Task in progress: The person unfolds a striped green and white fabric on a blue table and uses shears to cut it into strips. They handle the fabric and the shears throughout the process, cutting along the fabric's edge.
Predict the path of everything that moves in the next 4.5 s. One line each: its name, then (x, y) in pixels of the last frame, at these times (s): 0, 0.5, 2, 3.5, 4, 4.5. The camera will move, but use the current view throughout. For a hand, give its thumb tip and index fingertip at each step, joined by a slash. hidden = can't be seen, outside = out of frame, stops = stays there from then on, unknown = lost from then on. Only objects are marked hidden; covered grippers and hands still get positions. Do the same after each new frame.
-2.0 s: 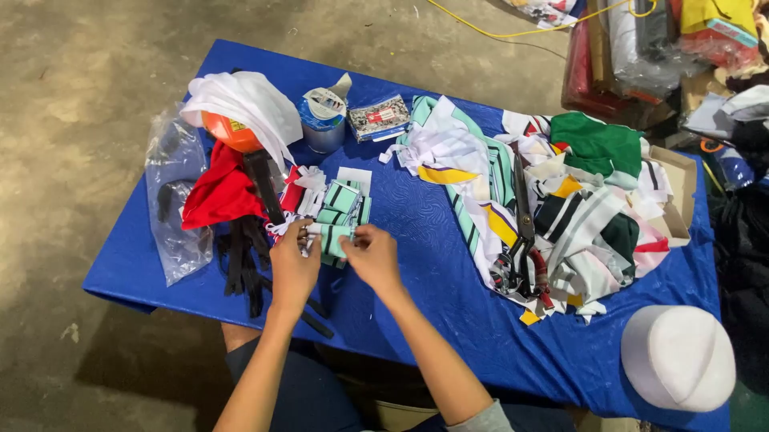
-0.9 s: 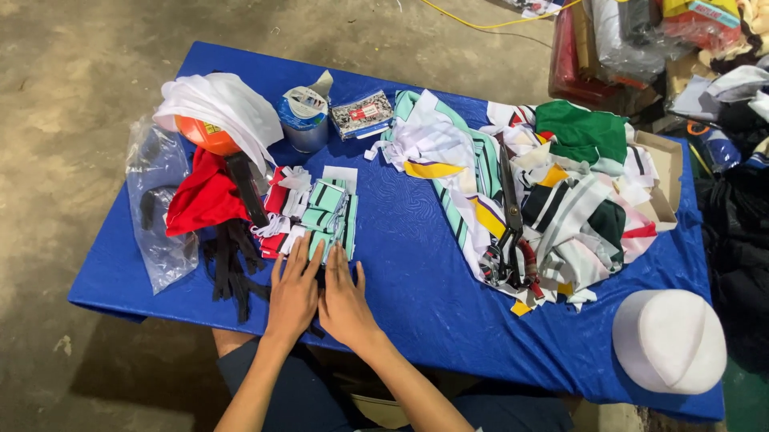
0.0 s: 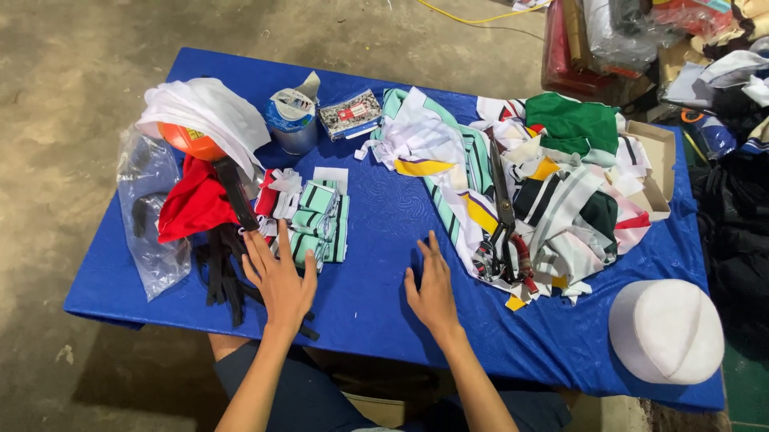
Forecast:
white and yellow fabric strip: (460, 192) (460, 192) (460, 192) (460, 192) (460, 192) (470, 208)
left hand: (307, 253)/(282, 222) (320, 245)/(291, 224) (293, 237)/(284, 232) (370, 302)/(371, 287) (488, 247)/(491, 221) (476, 237)/(479, 197)
right hand: (409, 269)/(417, 242) (407, 270)/(413, 248) (312, 272)/(306, 260) (439, 268)/(437, 262) (480, 273)/(490, 258) (487, 262)/(503, 259)

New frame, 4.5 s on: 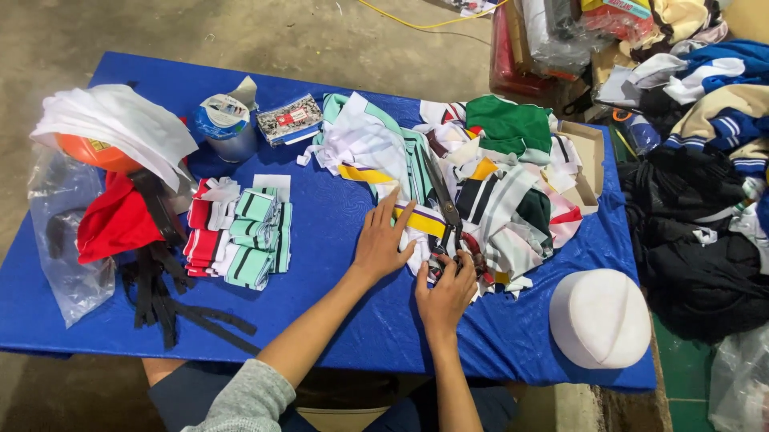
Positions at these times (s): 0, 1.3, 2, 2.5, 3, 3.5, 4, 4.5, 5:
white and yellow fabric strip: (408, 211) (372, 287) (356, 275) (341, 266) (463, 189) (441, 144) stops
black and white striped fabric strip: (475, 199) (475, 199) (475, 199) (475, 199) (456, 206) (438, 213) (389, 216) (421, 266) (455, 239)
left hand: (415, 241)/(414, 201) (368, 325)/(378, 312) (323, 339)/(333, 343) (338, 255)/(335, 246) (395, 269)/(399, 251) (413, 247)/(414, 241) (353, 214)/(355, 209) (432, 273)/(434, 272) (403, 230)/(402, 227)
right hand: (426, 265)/(441, 260) (362, 268)/(390, 233) (383, 235)/(392, 219) (330, 291)/(366, 253) (449, 191)/(479, 178) (433, 244)/(465, 220) (474, 222)/(479, 220) (403, 263)/(410, 221) (435, 253)/(449, 224)

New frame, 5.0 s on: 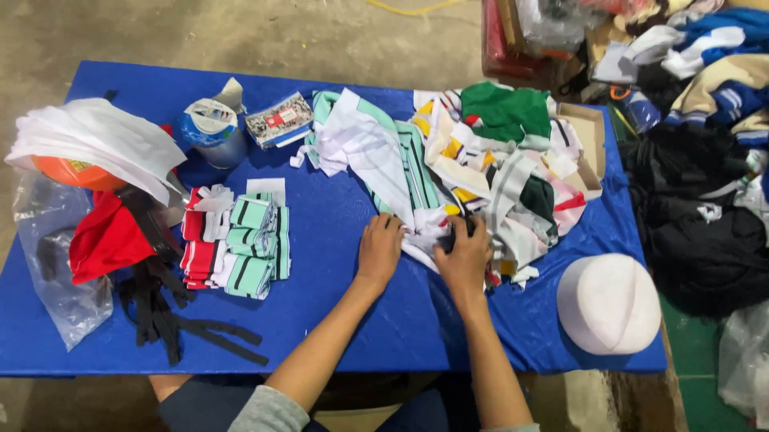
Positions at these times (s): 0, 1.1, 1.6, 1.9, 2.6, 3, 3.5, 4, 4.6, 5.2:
large mint striped fabric with white border: (379, 162) (388, 176) (392, 178) (405, 178) (422, 215) (403, 207) (386, 227) (352, 188) (361, 223) (364, 228)
black and white striped fabric strip: (457, 234) (445, 299) stops
left hand: (403, 228)/(403, 226) (386, 197)/(363, 182) (389, 165)/(384, 161) (431, 222)/(379, 157) (453, 240)/(422, 193) (384, 158)/(379, 170) (365, 213)/(372, 213) (263, 155)/(269, 134) (347, 215)/(359, 208) (313, 286)/(319, 279)
right hand: (437, 249)/(450, 219) (445, 160)/(435, 163) (420, 195)/(416, 189) (468, 146)/(452, 157) (552, 182)/(536, 174) (428, 234)/(429, 207) (376, 197)/(379, 174) (418, 159)/(434, 147) (407, 187)/(422, 154) (357, 260)/(362, 246)

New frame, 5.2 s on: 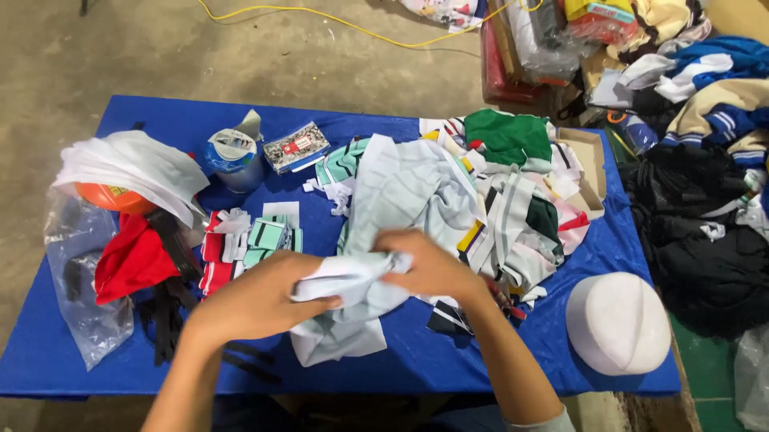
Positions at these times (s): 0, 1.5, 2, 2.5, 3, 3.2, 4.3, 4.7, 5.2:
large mint striped fabric with white border: (379, 246) (396, 179) (353, 247) (347, 251) (330, 250) (326, 249) (358, 262) (355, 267) (346, 278)
large shears with cloth-wrapped handles: hidden hidden hidden (492, 297) (476, 296) (486, 310) (298, 235) (302, 222) (302, 222)
black and white striped fabric strip: (448, 317) (448, 317) (448, 317) (448, 317) (385, 257) (377, 261) hidden hidden hidden
left hand: (329, 302)/(335, 295) (249, 207)/(252, 171) (389, 292)/(395, 263) (427, 307)/(431, 285) (336, 245)/(344, 240) (326, 241)/(335, 231) (404, 360)/(428, 333) (385, 294)/(390, 282) (297, 219)/(293, 215)
right hand: (370, 278)/(374, 264) (500, 244)/(516, 232) (379, 365)/(400, 357) (467, 315)/(482, 298) (456, 302)/(479, 300) (475, 315)/(491, 334) (308, 236)/(329, 253) (438, 238)/(449, 234) (399, 240)/(403, 235)

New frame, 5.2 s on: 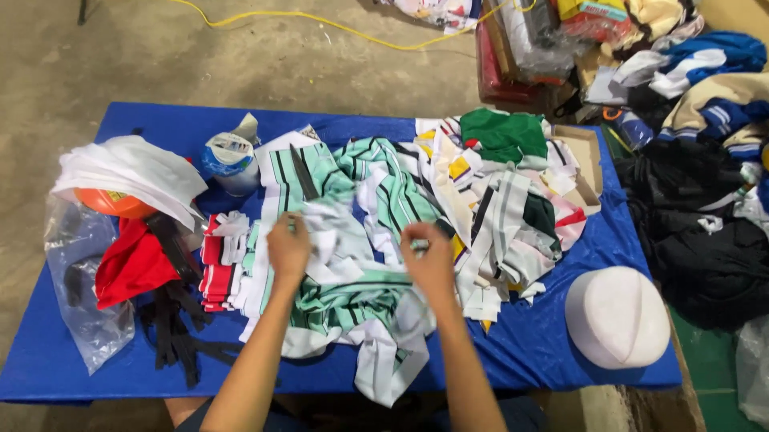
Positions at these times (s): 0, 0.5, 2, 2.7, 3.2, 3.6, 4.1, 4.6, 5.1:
large mint striped fabric with white border: (348, 276) (340, 270) (340, 270) (362, 249) (361, 255) (361, 252) (420, 220) (431, 218) (464, 201)
second mint striped fabric: (390, 186) (412, 170) (439, 155) stops
large shears with cloth-wrapped handles: (308, 186) (323, 201) (326, 202) (323, 220) (324, 217) (311, 224) (282, 244) (321, 285) (316, 293)
left hand: (299, 218)/(295, 214) (336, 231)/(335, 230) (366, 242)/(367, 233) (342, 235)/(322, 216) (340, 229)/(323, 223) (334, 232)/(322, 224) (304, 252)/(293, 234) (330, 303)/(324, 284) (329, 309)/(317, 282)
right hand: (401, 237)/(405, 232) (455, 190)/(469, 180) (381, 227)/(389, 216) (471, 201)/(478, 196) (429, 253)/(438, 252) (407, 290)/(420, 278) (545, 202)/(555, 194) (396, 287)/(402, 266) (495, 193)/(486, 196)

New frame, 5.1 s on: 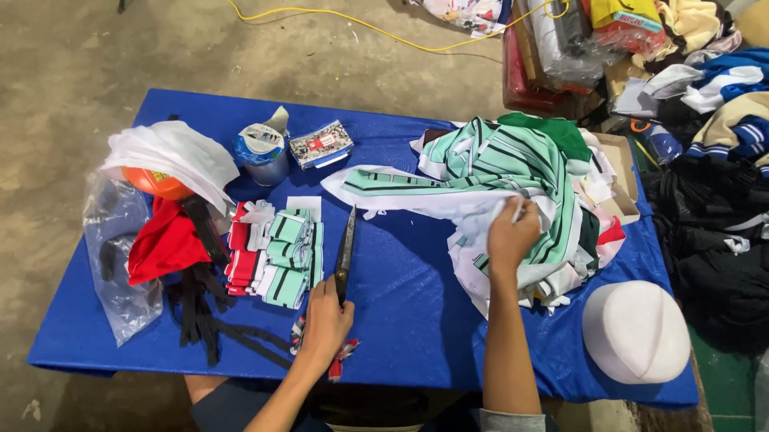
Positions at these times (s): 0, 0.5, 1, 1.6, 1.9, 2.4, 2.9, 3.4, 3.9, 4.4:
large mint striped fabric with white border: (487, 204) (490, 205) (490, 204) (454, 227) (450, 229) (413, 227) (386, 236) (417, 258) (401, 258) (407, 174)
large shears with cloth-wrapped handles: (340, 282) (371, 270) (395, 276) (382, 307) stops
left hand: (344, 301)/(334, 274) (369, 293)/(366, 268) (405, 234)/(413, 242) (349, 242)/(327, 247) (363, 277)/(364, 280) (263, 209)/(262, 201) (174, 204)/(169, 191) (406, 351)/(388, 266) (398, 363)/(408, 366) (400, 99)/(404, 66)
right hand: (518, 198)/(508, 201) (490, 169)/(481, 169) (424, 175)/(420, 166) (417, 296)/(428, 238) (450, 272)/(435, 251) (489, 280)/(482, 255) (591, 282)/(581, 248) (434, 327)/(418, 304) (383, 365)/(406, 370) (436, 117)/(453, 130)

